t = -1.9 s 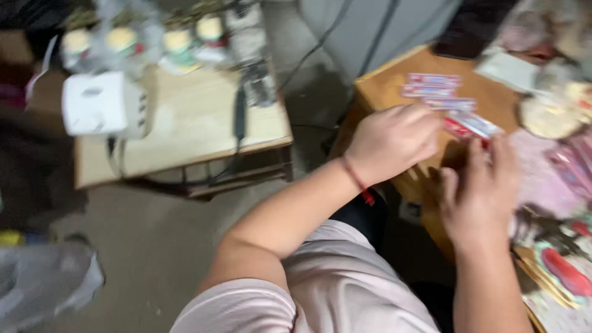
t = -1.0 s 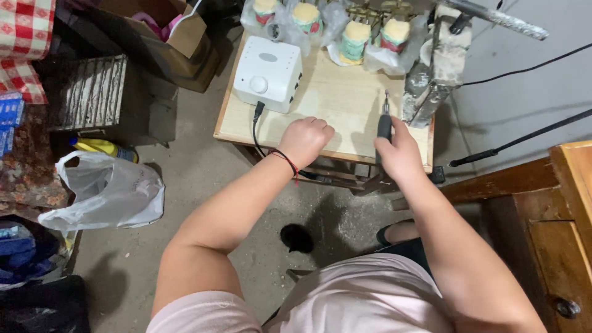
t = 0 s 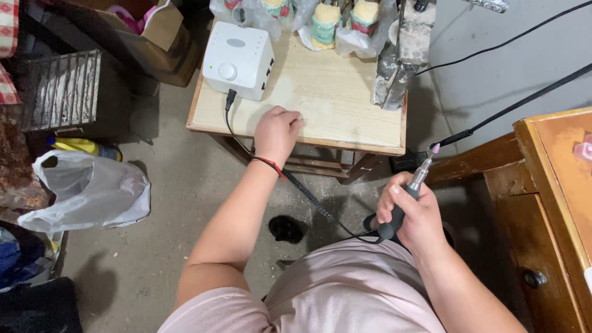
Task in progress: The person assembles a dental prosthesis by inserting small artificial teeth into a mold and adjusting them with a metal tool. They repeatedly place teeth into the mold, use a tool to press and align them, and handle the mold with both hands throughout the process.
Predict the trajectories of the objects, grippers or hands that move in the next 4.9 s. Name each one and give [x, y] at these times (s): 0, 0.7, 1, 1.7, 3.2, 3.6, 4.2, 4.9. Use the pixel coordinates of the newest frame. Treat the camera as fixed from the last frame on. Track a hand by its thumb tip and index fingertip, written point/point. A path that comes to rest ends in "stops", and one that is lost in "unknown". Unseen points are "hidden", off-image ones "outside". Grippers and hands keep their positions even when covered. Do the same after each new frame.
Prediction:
dark rotary handpiece with pink bit: [407, 195] [420, 194] [444, 195] [443, 196] [429, 194] stops
small artificial tooth: hidden [386, 173] [407, 184] [405, 189] [404, 187] stops
left hand: [301, 123]/[298, 117] [387, 171]/[387, 169] [406, 186]/[408, 179] [409, 193]/[404, 185] [407, 188]/[403, 183] [405, 186]/[401, 181] stops
right hand: [391, 187]/[390, 191] [390, 186]/[389, 183] [405, 186]/[402, 192] [397, 196]/[411, 206] [396, 192]/[400, 199] [396, 190]/[404, 199] [394, 190]/[406, 195] [393, 189]/[400, 198]

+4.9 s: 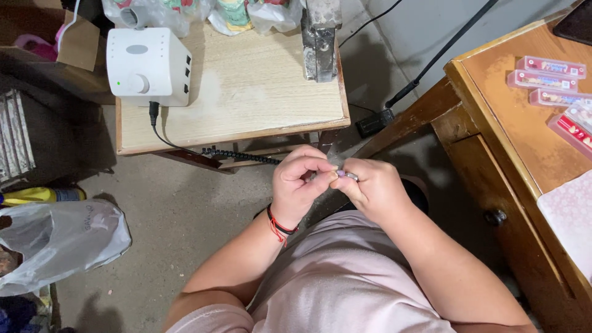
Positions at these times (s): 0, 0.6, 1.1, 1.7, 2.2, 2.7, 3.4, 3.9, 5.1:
dark rotary handpiece with pink bit: [353, 178] [353, 179] [352, 176] [354, 173] [355, 175] [354, 176] [375, 171] [372, 172] [249, 101]
left hand: [334, 171]/[332, 169] [336, 172]/[333, 167] [335, 170]/[333, 166] [337, 172]/[334, 167] [333, 171]/[333, 167] [336, 169]/[336, 164] [339, 170]/[344, 165] [341, 175]/[343, 172] [191, 106]/[191, 108]
right hand: [333, 177]/[345, 182] [334, 176]/[341, 185] [333, 176]/[346, 180] [333, 177]/[353, 178] [335, 175]/[350, 179] [337, 172]/[343, 183] [344, 173]/[341, 172] [344, 174]/[342, 175] [247, 98]/[241, 82]

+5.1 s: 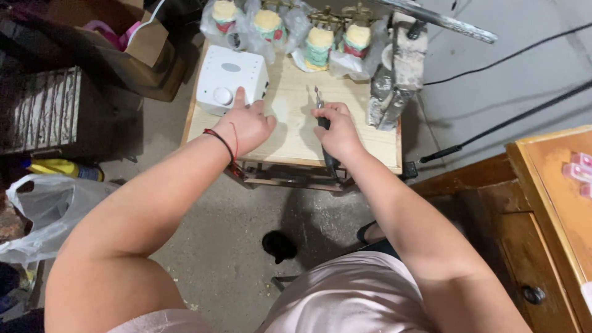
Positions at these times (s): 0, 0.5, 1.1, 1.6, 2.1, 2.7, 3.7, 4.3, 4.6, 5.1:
dark rotary handpiece with pink bit: [325, 131] [314, 141] [314, 141] hidden hidden hidden hidden hidden hidden hidden
left hand: [266, 122]/[265, 124] [336, 163]/[339, 164] outside outside outside outside outside outside outside outside
right hand: [318, 127]/[315, 112] [333, 174]/[334, 174] outside outside outside outside outside outside outside outside

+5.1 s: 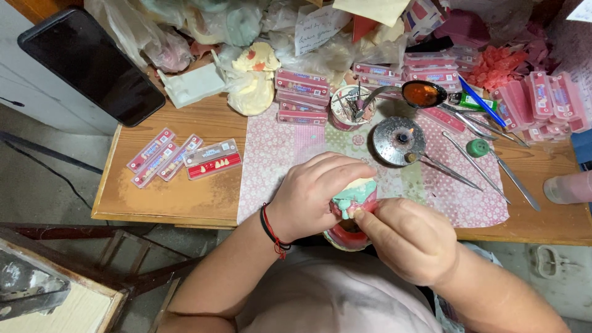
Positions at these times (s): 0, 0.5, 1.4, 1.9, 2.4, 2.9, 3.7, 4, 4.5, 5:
small artificial tooth: [357, 210] [355, 212] [356, 213] [354, 211] [351, 199] [337, 161] [348, 157] [353, 165] [357, 166] [351, 169]
hinged dental mold with red wax gums: [352, 211] [349, 211] [350, 212] [348, 210] [347, 204] [333, 186] [343, 186] [346, 190] [351, 192] [356, 191]
slim metal wax tool: [450, 172] [450, 172] [450, 172] [450, 172] [450, 172] [455, 163] [462, 149] [484, 126] [485, 113] [429, 182]
left hand: [360, 197]/[371, 174] [370, 208]/[372, 172] [361, 199]/[371, 175] [363, 198]/[369, 172] [365, 198]/[365, 161] [353, 180]/[349, 141] [366, 169]/[362, 134] [369, 173]/[366, 138] [366, 170]/[364, 140] [363, 173]/[363, 140]
right hand: [371, 226]/[360, 212] [364, 215]/[360, 222] [368, 225]/[359, 219] [359, 222]/[363, 212] [391, 193]/[411, 178] [470, 171]/[460, 168] [464, 146]/[451, 138] [496, 123]/[477, 117] [498, 107]/[481, 107] [438, 180]/[421, 177]

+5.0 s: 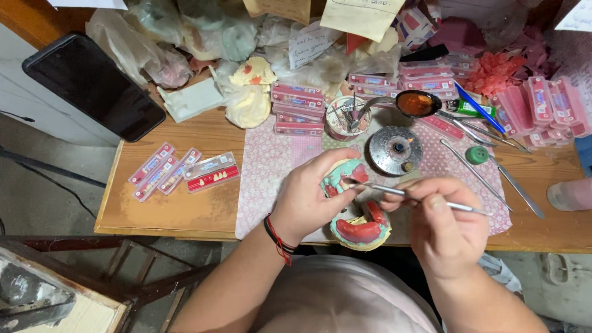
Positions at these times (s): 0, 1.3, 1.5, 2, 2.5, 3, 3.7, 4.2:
small artificial tooth: [344, 185] [344, 185] [345, 185] [345, 185] [350, 182] [346, 173] stops
slim metal wax tool: [421, 199] [415, 217] [417, 219] [408, 231] [458, 211] [465, 173] [417, 231] [411, 239]
left hand: [357, 189]/[356, 156] [354, 190]/[357, 157] [357, 192]/[358, 158] [359, 189]/[358, 158] [360, 187]/[358, 158] [364, 185]/[366, 149] [355, 182]/[360, 154] [347, 177]/[360, 154]
right hand: [430, 197]/[413, 194] [422, 223]/[398, 209] [425, 227]/[404, 212] [412, 240]/[394, 223] [466, 211]/[444, 196] [449, 158]/[434, 150] [370, 213]/[393, 219] [368, 204]/[386, 220]

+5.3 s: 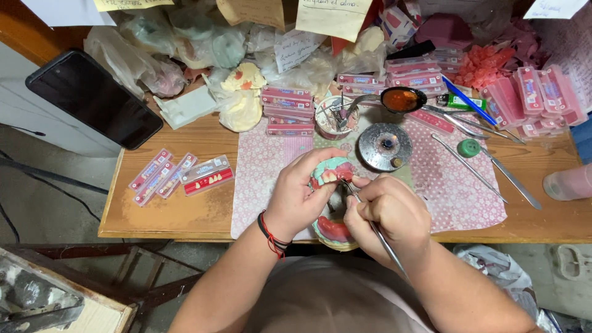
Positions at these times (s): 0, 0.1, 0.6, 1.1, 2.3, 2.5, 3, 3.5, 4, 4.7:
slim metal wax tool: [377, 230] [379, 229] [382, 225] [378, 229] [374, 234] [373, 233] [387, 229] [391, 170] [377, 186] [451, 109]
right hand: [349, 196]/[363, 216] [351, 196]/[366, 218] [352, 196]/[368, 218] [351, 194]/[367, 219] [346, 193]/[359, 214] [346, 192]/[359, 213] [355, 189]/[370, 212] [354, 171]/[362, 168] [343, 171]/[361, 193] [423, 86]/[447, 103]

